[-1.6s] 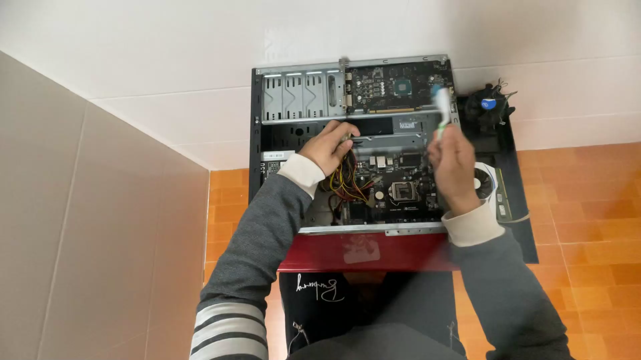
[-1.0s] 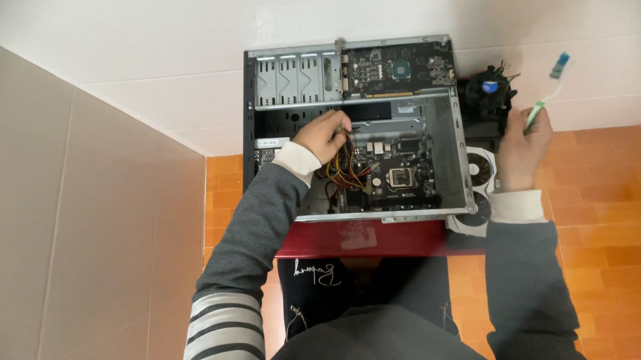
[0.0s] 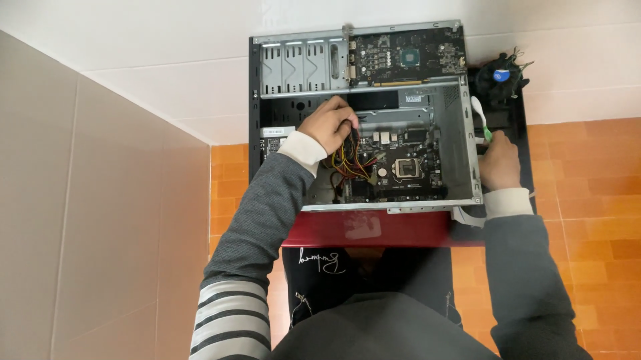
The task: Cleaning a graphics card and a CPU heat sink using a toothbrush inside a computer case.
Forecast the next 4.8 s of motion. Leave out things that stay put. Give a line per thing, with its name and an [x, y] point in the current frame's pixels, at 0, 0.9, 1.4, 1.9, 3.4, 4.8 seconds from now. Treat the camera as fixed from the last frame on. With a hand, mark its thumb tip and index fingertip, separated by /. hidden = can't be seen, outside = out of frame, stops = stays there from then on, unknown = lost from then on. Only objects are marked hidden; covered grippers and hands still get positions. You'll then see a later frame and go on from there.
green and white toothbrush: [486, 130] [503, 126] [555, 115] outside [418, 93] [400, 124]
white dual-fan graphics card cooler: [478, 186] [482, 188] [513, 184] [585, 151] [400, 140] [369, 143]
left hand: [350, 124]/[354, 128] [353, 124]/[354, 123] [358, 127]/[361, 115] [368, 145]/[371, 139] [390, 151]/[385, 121] [352, 98]/[355, 106]
right hand: [478, 152]/[489, 148] [479, 158]/[500, 146] [495, 148]/[541, 138] [564, 96]/outside [380, 134]/[416, 98] [390, 143]/[404, 143]

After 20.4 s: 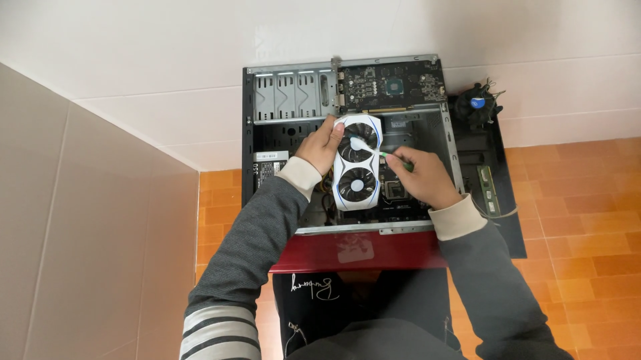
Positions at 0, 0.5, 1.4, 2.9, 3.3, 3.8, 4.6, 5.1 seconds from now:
green and white toothbrush: [385, 155] [385, 155] [387, 152] [461, 119] [460, 119] [454, 120] [435, 123] [410, 135]
white dual-fan graphics card cooler: [358, 164] [358, 165] [360, 164] [373, 128] [372, 149] [370, 150] [362, 142] [352, 129]
left hand: [340, 122]/[342, 132] [340, 122]/[343, 133] [337, 120]/[344, 133] [354, 135]/[328, 105] [361, 171]/[345, 107] [357, 175]/[371, 122] [351, 166]/[357, 114] [345, 157]/[342, 102]
right hand: [390, 157]/[393, 169] [389, 157]/[393, 170] [391, 156]/[394, 170] [426, 135]/[439, 137] [429, 133]/[440, 140] [425, 133]/[434, 140] [429, 131]/[423, 147] [413, 138]/[406, 158]

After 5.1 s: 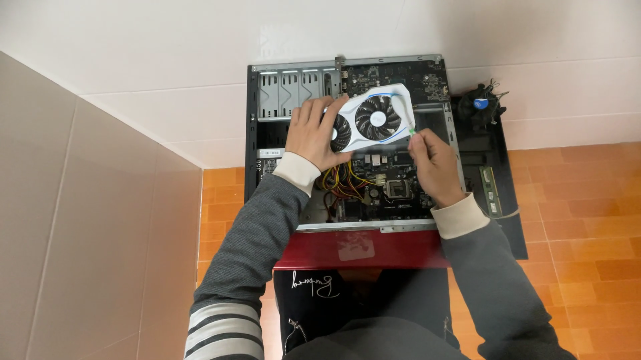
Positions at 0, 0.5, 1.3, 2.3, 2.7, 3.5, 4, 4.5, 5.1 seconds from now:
green and white toothbrush: [413, 132] [399, 139] [395, 143] [395, 144] [394, 141] [398, 140] [395, 143] [393, 144] [399, 139]
right hand: [416, 134]/[409, 154] [404, 144]/[400, 157] [398, 147]/[398, 158] [398, 148]/[401, 162] [397, 146]/[399, 161] stops

